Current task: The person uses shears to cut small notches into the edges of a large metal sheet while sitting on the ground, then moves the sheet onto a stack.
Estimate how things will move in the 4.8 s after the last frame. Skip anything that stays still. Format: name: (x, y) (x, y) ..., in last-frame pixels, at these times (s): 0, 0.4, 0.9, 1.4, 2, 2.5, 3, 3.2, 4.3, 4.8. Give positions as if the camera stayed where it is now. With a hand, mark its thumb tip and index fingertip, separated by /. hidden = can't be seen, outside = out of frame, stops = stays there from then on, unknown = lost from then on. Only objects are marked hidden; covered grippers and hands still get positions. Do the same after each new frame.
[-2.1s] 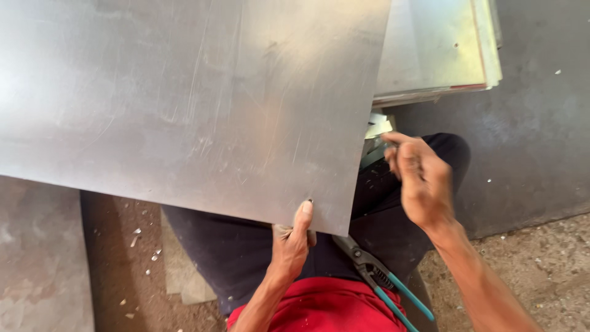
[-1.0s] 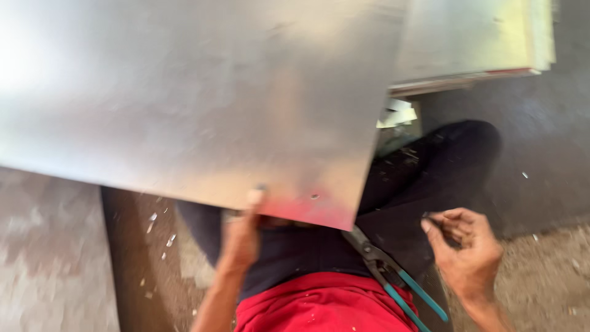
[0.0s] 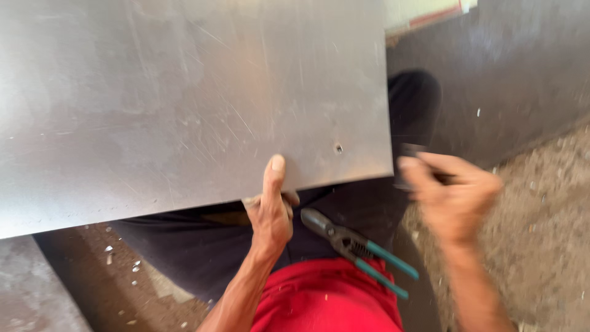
large plain metal sheet: (189, 101) (207, 103) (213, 95) (255, 95) (254, 101) (140, 158) (89, 184) (88, 183) (101, 162) (81, 181)
teal-handled metal shears: (354, 247) (351, 240) (380, 216) (387, 189) (383, 179) (377, 222) (249, 246) (240, 248) (242, 245) (278, 231)
left hand: (278, 161)/(290, 174) (260, 160)/(269, 169) (331, 139)/(341, 140) (343, 144)/(350, 144) (337, 139)/(353, 143) (132, 235)/(145, 235) (162, 267)/(173, 271) (157, 267)/(169, 272) (158, 275)/(137, 260) (171, 255)/(187, 266)
right hand: (406, 157)/(411, 148) (390, 284)/(391, 249) (386, 271)/(364, 238) (385, 248)/(363, 215) (378, 234)/(368, 231) (398, 237)/(390, 230) (304, 267)/(285, 238) (292, 264)/(293, 255) (294, 260)/(293, 250) (322, 238)/(315, 237)

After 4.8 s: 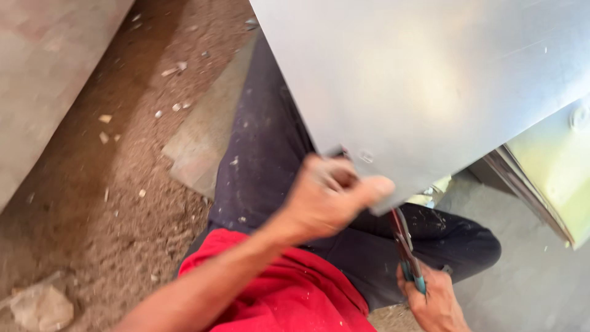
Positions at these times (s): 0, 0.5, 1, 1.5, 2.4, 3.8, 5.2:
large plain metal sheet: (406, 78) (386, 81) (382, 84) (463, 120) (473, 153) outside (395, 71)
teal-handled metal shears: (406, 249) (409, 207) (401, 192) (438, 287) (455, 272) (409, 201) (401, 213)
left hand: (373, 192)/(353, 205) (325, 180)/(327, 152) (298, 143)/(303, 149) (488, 233)/(489, 233) (490, 243)/(489, 242) (294, 153)/(293, 134) (387, 163)/(384, 154)
right hand: (410, 281)/(401, 274) (439, 250)/(413, 221) (434, 220)/(431, 215) (419, 329)/(405, 287) (431, 293)/(422, 280) (412, 235)/(405, 230) (398, 269)/(381, 245)

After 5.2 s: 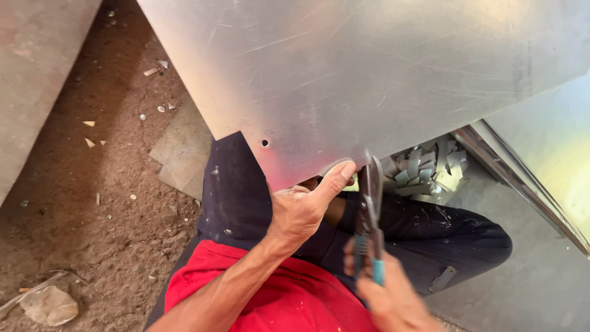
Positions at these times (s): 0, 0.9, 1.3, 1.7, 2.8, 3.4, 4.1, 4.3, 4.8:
large plain metal sheet: (355, 69) (352, 83) (352, 81) (346, 82) (357, 76) outside outside outside outside
teal-handled metal shears: (370, 221) (401, 205) (369, 230) (365, 203) (387, 293) (375, 284) hidden hidden hidden
left hand: (346, 175)/(346, 162) (331, 169)/(334, 165) (338, 168)/(338, 164) (335, 163)/(335, 158) (393, 161)/(379, 158) (350, 184)/(350, 173) outside (285, 11)/(274, 53) outside
right hand: (363, 282)/(349, 255) (425, 245)/(416, 230) (366, 289)/(350, 254) (357, 248)/(356, 242) (392, 329)/(394, 320) (387, 261)/(388, 249) (398, 232)/(406, 228) (509, 228)/(522, 228) outside

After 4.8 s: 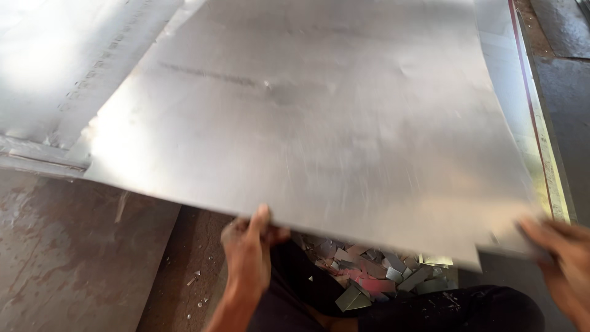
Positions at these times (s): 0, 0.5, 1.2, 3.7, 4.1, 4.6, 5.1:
large plain metal sheet: (318, 115) (319, 34) hidden hidden hidden hidden hidden
large metal sheet with ring dent: (55, 74) (55, 74) (55, 74) (333, 136) (343, 164) (393, 227) (393, 227)
left hand: (262, 210)/(269, 218) (290, 69)/(295, 82) (318, 128)/(290, 149) (302, 222)/(318, 206) (310, 297)/(325, 247) (392, 319)/(448, 309) (414, 320)/(466, 306)
right hand: (521, 220)/(512, 222) (495, 107)/(493, 110) (458, 185)/(465, 168) outside outside outside outside

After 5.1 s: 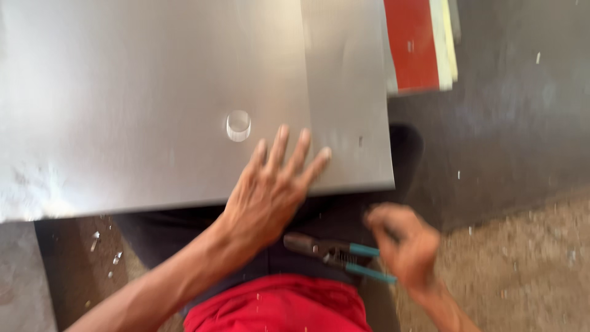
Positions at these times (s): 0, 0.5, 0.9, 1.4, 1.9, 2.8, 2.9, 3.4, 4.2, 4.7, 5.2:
large metal sheet with ring dent: (194, 101) (194, 101) (194, 101) (194, 101) (194, 101) (140, 195) (132, 196) (96, 222) (175, 173) (253, 151) (247, 149)
teal-handled metal shears: (337, 255) (337, 255) (337, 255) (337, 255) (337, 255) (361, 247) (369, 236) (256, 260) (338, 246) (354, 236) (350, 227)
small dark metal marking gauge: (378, 219) (394, 196) (391, 194) (418, 203) hidden hidden hidden hidden hidden (424, 214) (424, 214)
left hand: (287, 196)/(325, 157) (288, 190)/(339, 151) (294, 191)/(341, 152) (286, 190)/(337, 153) (290, 194)/(334, 157) (149, 272)/(150, 267) (163, 279)/(162, 265) (173, 289)/(174, 281) (270, 218)/(275, 215) (330, 193)/(332, 190) (328, 203)/(328, 203)
right hand: (375, 215)/(378, 208) (390, 195)/(398, 185) (379, 193)/(386, 185) (425, 202)/(414, 198) (388, 198)/(397, 188) (379, 287)/(385, 271) (375, 280)/(374, 260) (314, 281)/(292, 256) (361, 310)/(338, 282) (350, 292)/(334, 263) (341, 272)/(333, 265)

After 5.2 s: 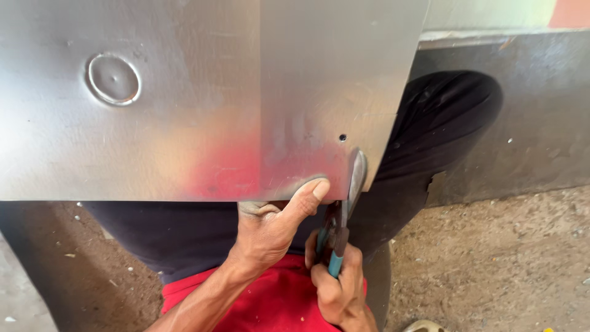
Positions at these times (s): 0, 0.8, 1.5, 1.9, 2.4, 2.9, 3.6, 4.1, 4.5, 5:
large metal sheet with ring dent: (203, 97) (130, 76) (146, 56) (150, 53) (135, 55) (129, 57) (312, 82) (335, 91) (206, 96) (17, 205)
teal-handled metal shears: (343, 217) (360, 193) (379, 228) (373, 227) (382, 226) (380, 221) (385, 222) (392, 220) (361, 242) (274, 260)
left hand: (321, 190)/(321, 187) (301, 208)/(301, 198) (339, 153)/(337, 144) (320, 139)/(319, 128) (336, 141)/(334, 125) (307, 187)/(306, 165) (415, 185)/(413, 178) (423, 190)/(423, 181) (359, 200)/(357, 187) (163, 264)/(151, 228)
right hand: (320, 267)/(312, 255) (351, 239)/(352, 227) (358, 274)/(348, 264) (354, 270)/(344, 260) (362, 269)/(352, 258) (360, 269)/(352, 258) (348, 276)/(336, 243) (352, 273)/(342, 256) (354, 296)/(340, 273) (345, 294)/(317, 247)

